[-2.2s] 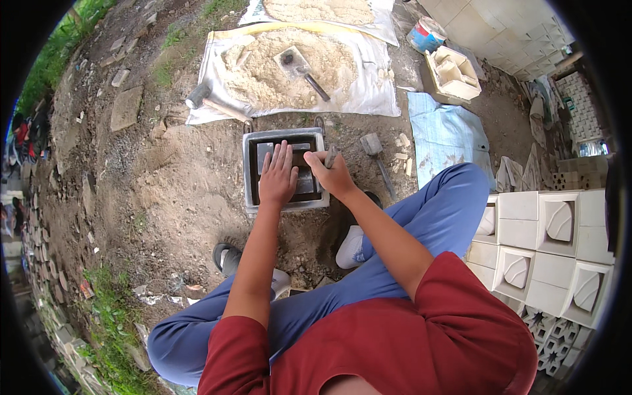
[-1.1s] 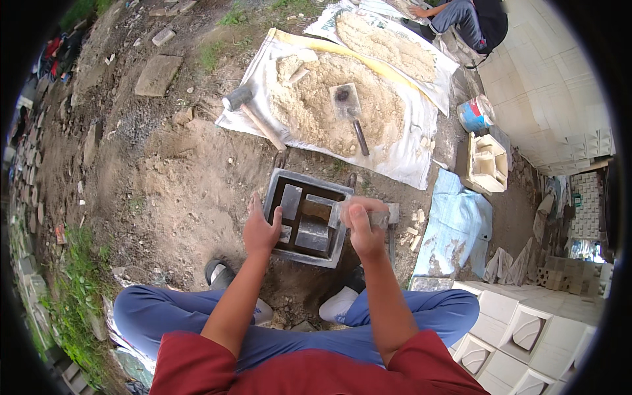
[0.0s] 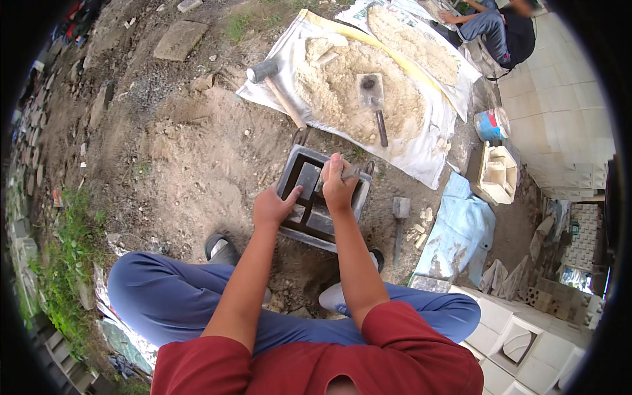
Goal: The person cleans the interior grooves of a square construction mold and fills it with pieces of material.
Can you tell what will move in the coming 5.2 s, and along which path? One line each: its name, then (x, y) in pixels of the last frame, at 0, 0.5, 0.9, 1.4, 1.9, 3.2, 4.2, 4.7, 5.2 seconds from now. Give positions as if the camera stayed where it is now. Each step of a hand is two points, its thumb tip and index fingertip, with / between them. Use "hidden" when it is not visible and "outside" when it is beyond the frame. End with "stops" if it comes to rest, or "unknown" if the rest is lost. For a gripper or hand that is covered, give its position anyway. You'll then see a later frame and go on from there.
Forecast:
metal scraper trowel with gray handle: (341, 178) (336, 167) (338, 173) (338, 172) (332, 173) (336, 211) (308, 233) (301, 235) (307, 228)
left hand: (299, 190)/(281, 188) (300, 190)/(282, 192) (300, 190)/(281, 193) (297, 190)/(278, 196) (295, 189)/(277, 195) (271, 178)/(273, 183) (247, 195)/(251, 195) (256, 192)/(258, 194) (263, 190)/(266, 191)
right hand: (333, 151)/(328, 175) (331, 139)/(329, 163) (332, 148)/(329, 172) (336, 147)/(330, 172) (329, 147)/(325, 176) (346, 184)/(339, 212) (286, 232)/(296, 239) (279, 227)/(292, 236) (295, 220)/(303, 236)

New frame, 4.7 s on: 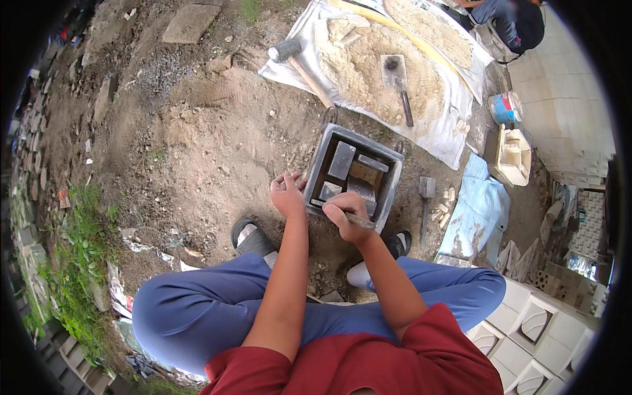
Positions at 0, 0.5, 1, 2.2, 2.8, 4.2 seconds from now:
metal scraper trowel with gray handle: (346, 215) (350, 208) (344, 187) (338, 183) (338, 179) (349, 160)
right hand: (324, 208)/(335, 217) (338, 200)/(344, 217) (364, 158)/(364, 180) (333, 163)/(328, 177) (324, 159)/(322, 168) (378, 147)/(356, 167)

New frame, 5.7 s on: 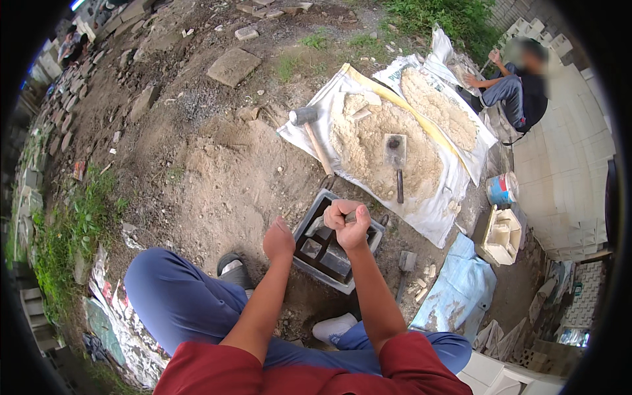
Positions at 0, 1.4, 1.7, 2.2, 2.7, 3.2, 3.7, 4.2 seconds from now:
metal scraper trowel with gray handle: (341, 219) (346, 200) (368, 190) (380, 180) (362, 179) (358, 192) (358, 204) (357, 199)
left hand: (280, 218)/(282, 229) (293, 219)/(292, 232) (291, 218)/(290, 231) (318, 226)/(295, 233) (320, 231)/(294, 237) stops
right hand: (363, 205)/(343, 224) (370, 190)/(350, 206) (443, 170)/(398, 189) (431, 177)/(399, 183) (377, 171)/(367, 189) (367, 170)/(369, 196) (361, 190)/(363, 209) (361, 183)/(365, 203)

